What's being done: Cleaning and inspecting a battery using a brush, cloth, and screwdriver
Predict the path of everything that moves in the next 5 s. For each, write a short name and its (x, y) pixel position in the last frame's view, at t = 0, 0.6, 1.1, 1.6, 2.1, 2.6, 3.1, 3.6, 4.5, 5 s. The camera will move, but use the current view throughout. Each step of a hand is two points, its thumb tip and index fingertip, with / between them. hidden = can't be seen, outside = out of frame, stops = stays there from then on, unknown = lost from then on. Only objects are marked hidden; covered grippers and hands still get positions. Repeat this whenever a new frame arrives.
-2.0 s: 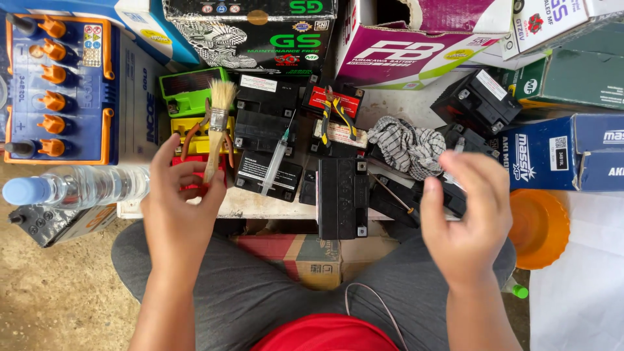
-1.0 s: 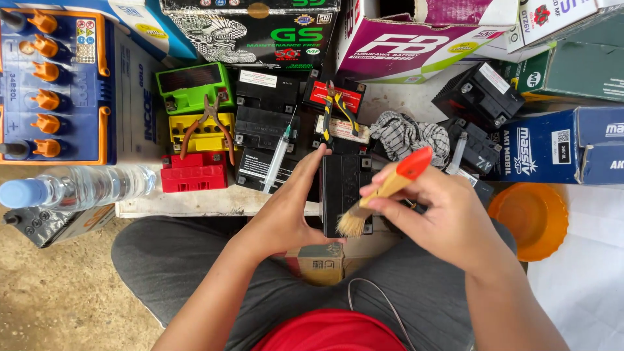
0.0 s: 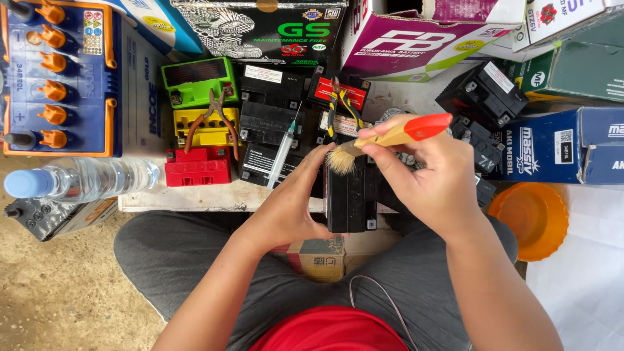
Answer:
wooden paintbrush with red-tipped handle: (387, 139) (389, 137) (404, 136) (388, 257) (372, 210) (409, 212) (387, 214) (369, 279) (419, 234) (435, 212)
right hand: (371, 146)/(372, 142) (372, 144)/(378, 138) (387, 140)/(388, 138) (389, 272)/(376, 258) (375, 227)/(362, 209) (390, 219)/(392, 212) (382, 226)/(372, 220) (367, 290)/(364, 282) (401, 241)/(396, 237) (415, 217)/(422, 209)

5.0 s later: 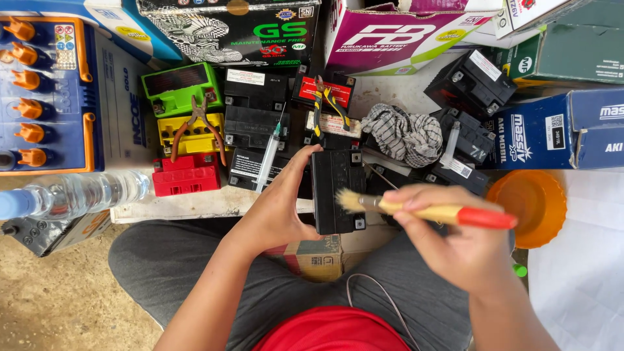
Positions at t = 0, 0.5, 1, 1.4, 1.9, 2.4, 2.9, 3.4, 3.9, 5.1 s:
wooden paintbrush with red-tipped handle: (421, 210) (420, 232) (415, 229) (445, 205) (414, 171) (383, 183) (378, 214) (369, 200) (385, 221) (240, 138)
left hand: (326, 239)/(316, 149) (322, 238)/(317, 148) (318, 236)/(316, 148) (322, 238)/(315, 149) (324, 238)/(317, 150) (317, 238)/(318, 149) (319, 235)/(315, 149) (318, 240)/(316, 150) (319, 236)/(293, 158) (241, 173)/(232, 148)
right hand: (401, 215)/(407, 207) (400, 234)/(404, 228) (402, 236)/(403, 229) (430, 210)/(435, 205) (397, 173)/(406, 167) (366, 190)/(366, 184) (368, 226)/(370, 222) (360, 206)/(353, 207) (364, 221)/(364, 216) (376, 182)/(382, 157)

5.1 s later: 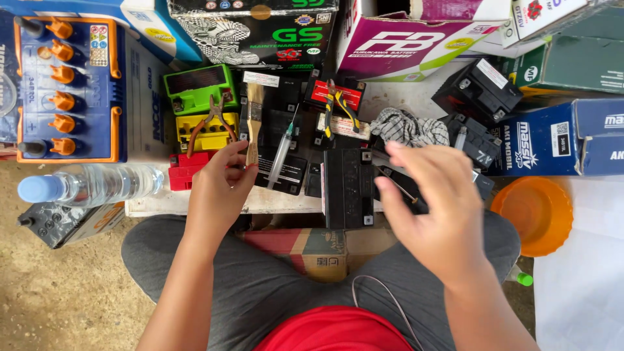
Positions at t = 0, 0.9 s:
left hand: (254, 168)/(246, 145) (271, 165)/(266, 144)
right hand: (386, 175)/(392, 149) (470, 262)/(474, 260)

